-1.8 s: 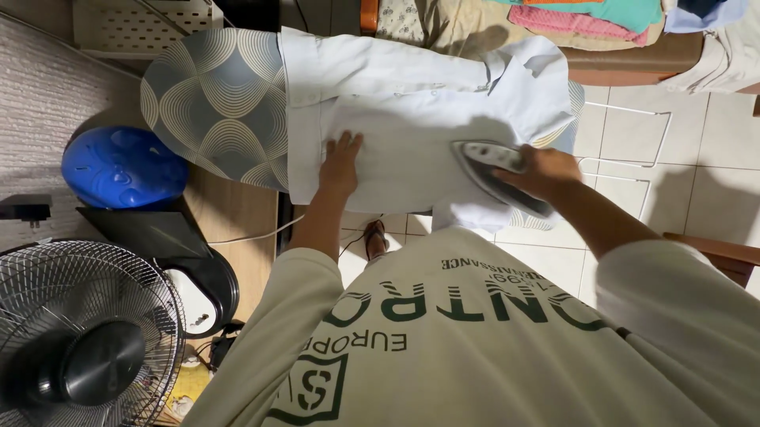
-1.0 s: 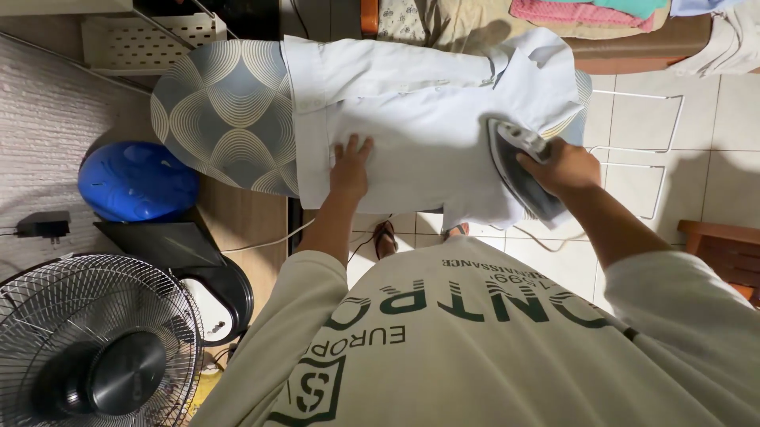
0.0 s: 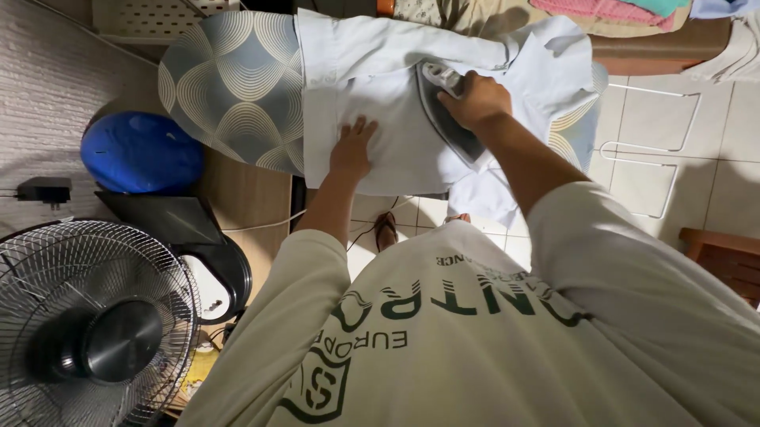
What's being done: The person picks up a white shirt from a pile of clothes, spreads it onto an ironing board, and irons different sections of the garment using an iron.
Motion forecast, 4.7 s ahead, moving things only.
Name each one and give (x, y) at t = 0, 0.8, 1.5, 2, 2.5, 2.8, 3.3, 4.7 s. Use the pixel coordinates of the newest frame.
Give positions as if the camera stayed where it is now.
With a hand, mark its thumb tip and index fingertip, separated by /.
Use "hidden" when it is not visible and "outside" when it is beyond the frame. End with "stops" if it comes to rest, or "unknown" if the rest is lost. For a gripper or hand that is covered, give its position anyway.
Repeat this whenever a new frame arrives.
white shirt: (427, 109) (432, 114) (417, 111) (436, 106) (482, 117) (480, 114) (462, 102) (436, 122)
grey and white iron: (451, 113) (543, 171) (671, 144) (746, 118) (746, 118) (746, 118) (715, 117) (483, 56)
left hand: (365, 166)/(375, 124) (363, 148)/(365, 124) (408, 131)/(398, 105) (339, 108)/(291, 107) (380, 154)/(370, 144) (353, 153)/(336, 134) (359, 111)/(332, 102) (337, 98)/(330, 103)
right hand: (439, 97)/(467, 92) (517, 162)/(545, 154) (631, 130)/(654, 142) (547, 118)/(565, 116) (593, 216)/(592, 223) (621, 189)/(624, 191) (676, 114)/(716, 113) (465, 92)/(480, 58)

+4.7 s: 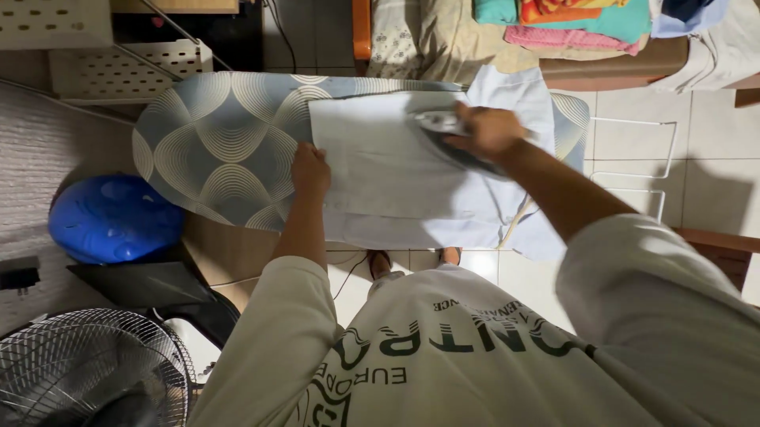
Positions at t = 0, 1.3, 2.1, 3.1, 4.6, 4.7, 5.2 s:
white shirt: (422, 166) (438, 161) (445, 183) (445, 166) (441, 207) (443, 207) (434, 209)
grey and white iron: (461, 138) (539, 191) (420, 162) (566, 198) (505, 146) (488, 149) (492, 160)
left hand: (323, 149)/(316, 153) (331, 164)/(320, 154) (324, 145)/(316, 144) (418, 161)/(421, 144) (409, 175)/(403, 144) (412, 176)/(400, 132) (397, 180)/(395, 138)
right hand: (447, 144)/(459, 111) (522, 162)/(560, 139) (406, 152)/(427, 127) (561, 174)/(591, 171) (506, 159)/(491, 130) (488, 167)/(476, 137) (489, 176)/(489, 144)

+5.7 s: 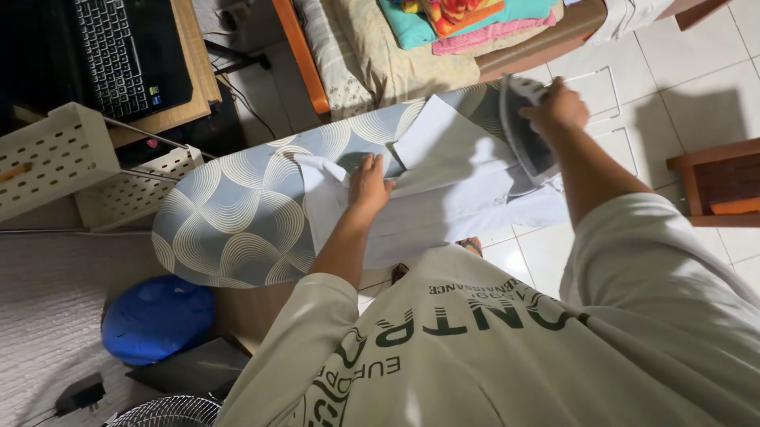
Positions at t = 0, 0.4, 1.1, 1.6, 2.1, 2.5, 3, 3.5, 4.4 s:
white shirt: (422, 199) (407, 210) (386, 203) (373, 189) (408, 177) (454, 150) (474, 154) (498, 154) (503, 157)
grey and white iron: (531, 128) (561, 158) (523, 156) (530, 139) (565, 120) (623, 101) (589, 99) (533, 194) (463, 190)
patterned ironing board: (350, 192) (350, 192) (327, 199) (308, 188) (349, 182) (400, 146) (459, 155) stops
left hand: (391, 185)/(377, 154) (441, 186)/(437, 165) (387, 221)/(348, 237) (363, 221)/(359, 226) (405, 206)/(394, 215) (448, 173)/(435, 181) (394, 173)/(356, 181) (395, 197)/(387, 201) (401, 152)/(364, 139)
right hand: (520, 115)/(549, 92) (559, 150)/(589, 136) (569, 170)/(569, 180) (540, 139)/(556, 126) (564, 113)/(583, 98) (618, 98)/(642, 84) (597, 98)/(616, 74) (547, 202)/(537, 174) (468, 198)/(472, 177)

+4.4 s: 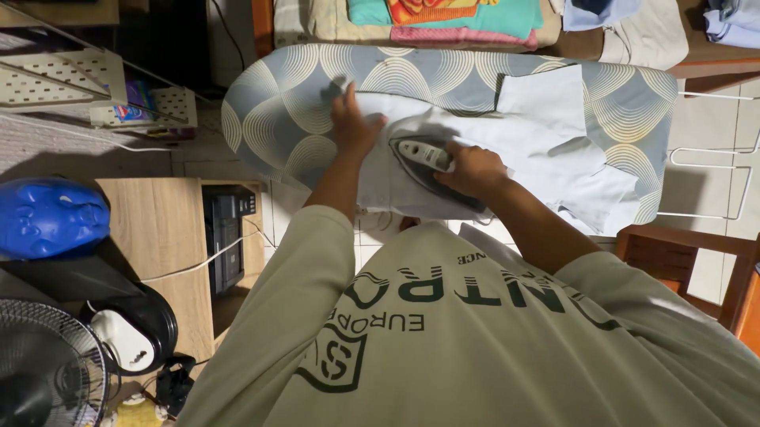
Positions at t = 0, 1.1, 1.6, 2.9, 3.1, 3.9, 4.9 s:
white shirt: (487, 148) (472, 155) (453, 145) (457, 135) (453, 140) (458, 117) (507, 109)
grey and white iron: (437, 170) (417, 162) (403, 167) (507, 108) (449, 101) (689, 135) (728, 101)
left hand: (385, 113)/(350, 87) (361, 95)/(344, 74) (314, 102)/(313, 108) (342, 123)/(334, 125) (353, 126)/(339, 128) (382, 120)/(353, 107) (482, 78)/(485, 38)
right hand: (439, 179)/(449, 159) (407, 162)/(432, 151) (399, 170)/(416, 154) (496, 112)/(513, 90) (434, 109)/(448, 83) (677, 122)/(695, 123) (594, 100)/(631, 51)

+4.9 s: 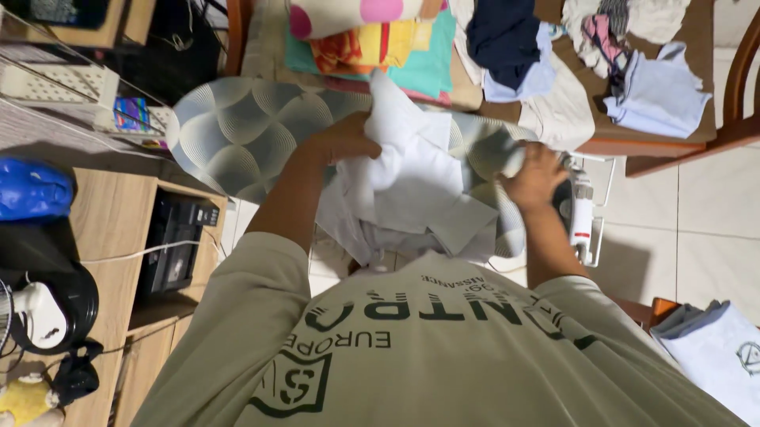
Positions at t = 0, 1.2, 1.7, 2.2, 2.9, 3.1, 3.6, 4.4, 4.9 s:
white shirt: (404, 178) (414, 17) (401, 141) (414, 77) (383, 140) (380, 140) (384, 142) stops
grey and white iron: (572, 211) (572, 211) (572, 211) (572, 211) (572, 193) (573, 199) (477, 196) (425, 201) (445, 190)
left hand: (374, 151)/(386, 121) (272, 46)/(261, 23) (314, 163)/(318, 170) (282, 88)/(276, 68) (403, 197)/(412, 187) (415, 208)/(423, 189) (399, 211)/(412, 200) (376, 225)/(373, 191) (378, 227)/(375, 192)
right hand: (497, 180)/(523, 146) (537, 57)/(536, 40) (474, 178)/(495, 166) (537, 98)/(535, 93) (561, 196)/(588, 175) (579, 198)/(618, 194) (473, 197)/(496, 179) (423, 208)/(426, 186) (445, 202)/(442, 176)

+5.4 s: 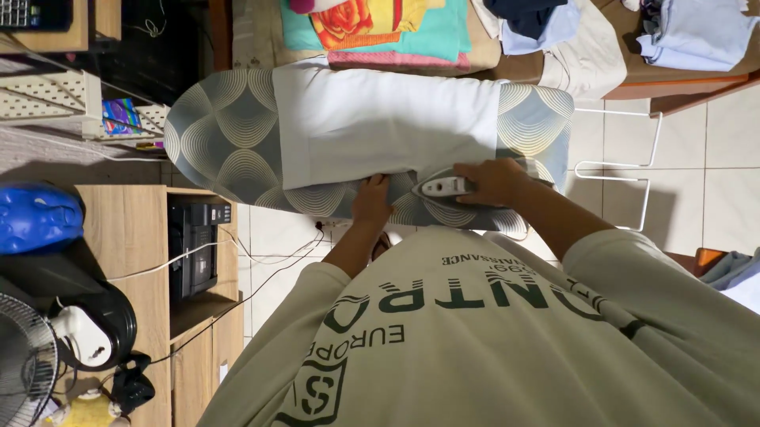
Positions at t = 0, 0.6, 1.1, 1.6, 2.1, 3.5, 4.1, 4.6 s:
white shirt: (386, 127) (386, 114) (400, 120) (403, 132) (398, 135) (385, 138) stops
grey and white iron: (461, 192) (557, 154) (588, 166) (588, 166) (576, 167) (369, 183) (356, 194) (459, 133)
left hand: (393, 213)/(387, 178) (379, 182)/(360, 167) (312, 155)/(288, 156) (306, 161)/(304, 160) (295, 174)/(280, 164) (277, 165)/(273, 166) stops
right hand: (458, 203)/(454, 173) (550, 131)/(590, 120) (470, 178)/(488, 160) (515, 215)/(525, 213) (578, 160)/(621, 157) (366, 192)/(382, 164) (347, 211)/(353, 177) (452, 128)/(485, 117)

